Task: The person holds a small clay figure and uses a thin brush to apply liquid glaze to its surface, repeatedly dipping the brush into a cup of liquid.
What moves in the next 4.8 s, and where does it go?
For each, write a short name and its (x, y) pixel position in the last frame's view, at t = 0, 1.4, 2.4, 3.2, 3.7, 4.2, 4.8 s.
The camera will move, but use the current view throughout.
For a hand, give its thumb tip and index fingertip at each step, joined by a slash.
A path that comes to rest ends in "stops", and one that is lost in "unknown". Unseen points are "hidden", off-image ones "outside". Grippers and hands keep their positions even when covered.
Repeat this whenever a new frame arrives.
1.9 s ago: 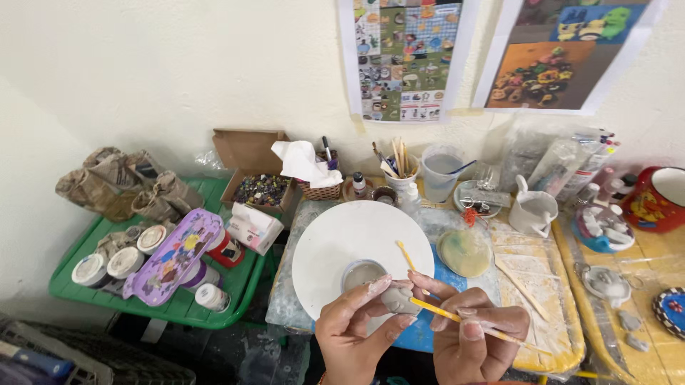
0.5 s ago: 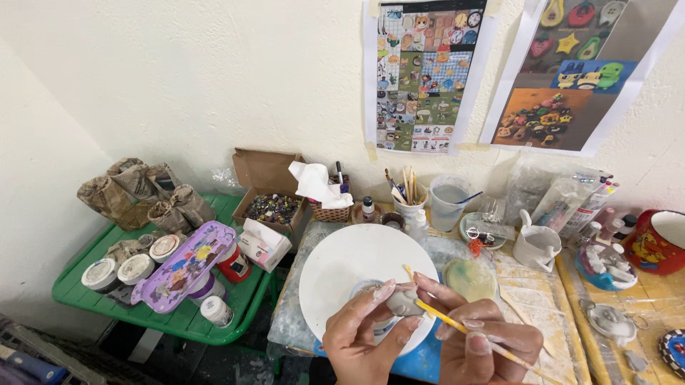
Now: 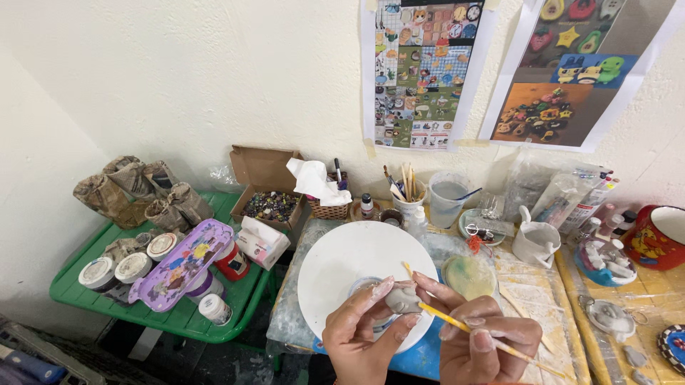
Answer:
yellow sculpting tool: (487, 339) (476, 334) (476, 331) (468, 337) (472, 317) (470, 312) (479, 320)
right hand: (483, 328)/(485, 320) (470, 320)/(476, 315) (469, 317)/(474, 315) (462, 322)/(467, 319) (482, 309)/(471, 310) (473, 308)/(469, 307) (477, 313)/(477, 312)

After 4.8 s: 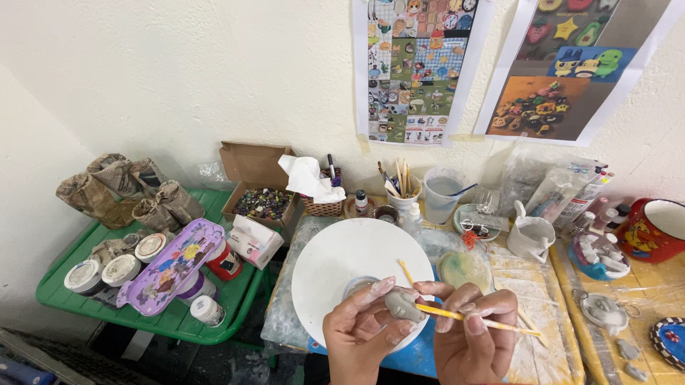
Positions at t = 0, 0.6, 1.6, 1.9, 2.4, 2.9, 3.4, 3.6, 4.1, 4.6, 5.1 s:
round gray clay keychain charm: (404, 306) (404, 306) (404, 304) (405, 300) (412, 302) (434, 291) (434, 291) (432, 292) (411, 299) (348, 259) (368, 247)
yellow sculpting tool: (476, 320) (476, 315) (477, 319) (479, 319) (513, 315) (491, 307) (490, 309) (490, 310) (474, 318) stops
left hand: (409, 326)/(389, 281) (409, 325)/(392, 280) (409, 324)/(392, 283) (410, 322)/(393, 278) (419, 323)/(399, 283) (441, 308)/(426, 271) (445, 317)/(440, 259) (446, 317)/(443, 260) (422, 320)/(410, 276) (352, 282)/(346, 241) (364, 232)/(374, 223)
right hand: (474, 312)/(474, 311) (477, 309)/(473, 307) (471, 310)/(472, 308) (476, 311)/(474, 308) (515, 318)/(489, 310) (448, 310)/(474, 314) (450, 306)/(474, 315) (446, 307)/(473, 315) (440, 312)/(458, 323) (455, 308)/(454, 315) (457, 309)/(451, 317)

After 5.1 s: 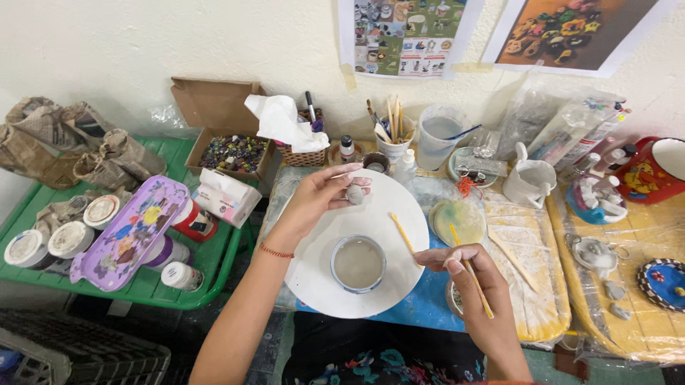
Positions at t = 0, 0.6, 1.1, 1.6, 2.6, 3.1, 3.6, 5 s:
round gray clay keychain charm: (354, 194) (405, 157) (464, 197) (515, 204) (597, 166) (627, 177) (639, 182) (672, 250)
yellow sculpting tool: (471, 271) (504, 248) (519, 160) (644, 122) outside outside outside outside
left hand: (349, 177)/(360, 166) (404, 136)/(417, 120) (469, 170)/(489, 148) (512, 212)/(522, 165) (580, 131)/(598, 125) (622, 118)/(651, 120) (647, 166)/(653, 101) (674, 264)/outside
right hand: (453, 260)/(446, 268) (479, 232)/(476, 233) (483, 166)/(503, 163) (568, 144)/(631, 137) (644, 100)/outside outside outside/(679, 192) (636, 266)/outside

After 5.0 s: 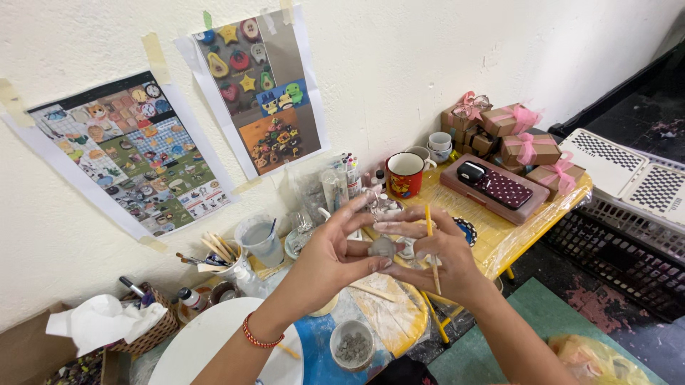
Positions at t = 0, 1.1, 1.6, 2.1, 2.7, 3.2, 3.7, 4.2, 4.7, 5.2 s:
round gray clay keychain charm: (382, 250) (361, 253) (342, 262) (334, 265) (333, 260) (404, 251) (423, 247) (419, 246) (421, 243) (425, 244)
yellow sculpting tool: (432, 248) (411, 255) (393, 260) (388, 260) (450, 254) (454, 216) (467, 209) (461, 214) (455, 215) (447, 220)
left hand: (381, 262)/(371, 193) (351, 245)/(365, 221) (336, 254)/(343, 225) (325, 256)/(335, 226) (329, 238)/(338, 228) (407, 229)/(420, 223) (426, 219)/(437, 215) (421, 238)/(423, 225) (428, 237)/(425, 223) (409, 237)/(411, 224)
right hand: (383, 269)/(416, 254) (368, 272)/(400, 257) (348, 282)/(384, 264) (337, 289)/(374, 264) (411, 265)/(432, 250) (427, 228)/(446, 218) (445, 213)/(458, 212) (439, 220)/(456, 217) (436, 219)/(451, 217) (432, 222)/(445, 215)

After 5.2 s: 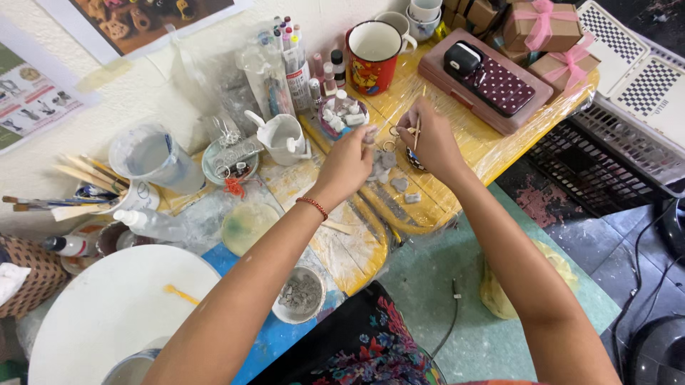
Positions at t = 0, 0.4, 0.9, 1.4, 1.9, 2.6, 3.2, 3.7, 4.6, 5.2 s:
round gray clay keychain charm: (387, 159) (386, 157) (388, 155) hidden hidden (338, 196) stops
yellow sculpting tool: (417, 126) (409, 140) (406, 155) (418, 149) (421, 148) (343, 282) (280, 282) (121, 197) hidden hidden
star-like gray clay figure keychain: (377, 170) (377, 167) (377, 164) (377, 160) (364, 143) (265, 323) outside outside outside outside
blue paintbrush: (169, 147) (169, 147) (169, 147) (169, 147) (169, 147) (169, 147) (169, 147) (169, 147) (116, 156) (82, 150)
left hand: (367, 148)/(371, 130) (367, 166)/(365, 144) (375, 161)/(369, 137) (379, 141)/(372, 132) (359, 146)/(366, 135) (242, 336)/(279, 299) outside/(191, 378) outside outside outside/(2, 314)
right hand: (399, 129)/(417, 119) (399, 147)/(403, 132) (390, 171)/(400, 146) (396, 157)/(406, 143) (389, 159)/(407, 147) (312, 304)/(324, 296) (255, 275)/(260, 264) (96, 203)/(118, 184) (113, 154)/(124, 152) (82, 137)/(88, 137)

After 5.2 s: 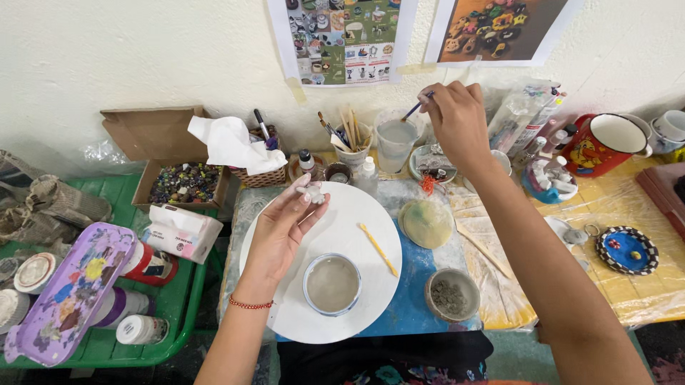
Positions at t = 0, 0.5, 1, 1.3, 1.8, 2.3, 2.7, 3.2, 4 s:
star-like gray clay figure keychain: (314, 194) (313, 198) (309, 200) (304, 204) (307, 225) (350, 286) (371, 307) (377, 311) (382, 307)
blue paintbrush: (416, 107) (410, 117) (401, 124) (410, 109) (416, 106) (441, 137) (486, 279) (510, 274) (534, 293)
left hand: (303, 199)/(310, 178) (307, 205)/(307, 175) (302, 209)/(304, 180) (297, 210)/(303, 188) (299, 235)/(299, 209) (346, 304)/(341, 263) (367, 327)/(361, 287) (374, 328)/(369, 289) (373, 321)/(372, 285)
right hand: (422, 100)/(424, 101) (417, 108)/(419, 112) (401, 118)/(404, 121) (414, 100)/(417, 104) (421, 102)/(425, 101) (464, 134)/(462, 136) (561, 253)/(528, 266) (587, 265)/(556, 268) (613, 291)/(574, 291)

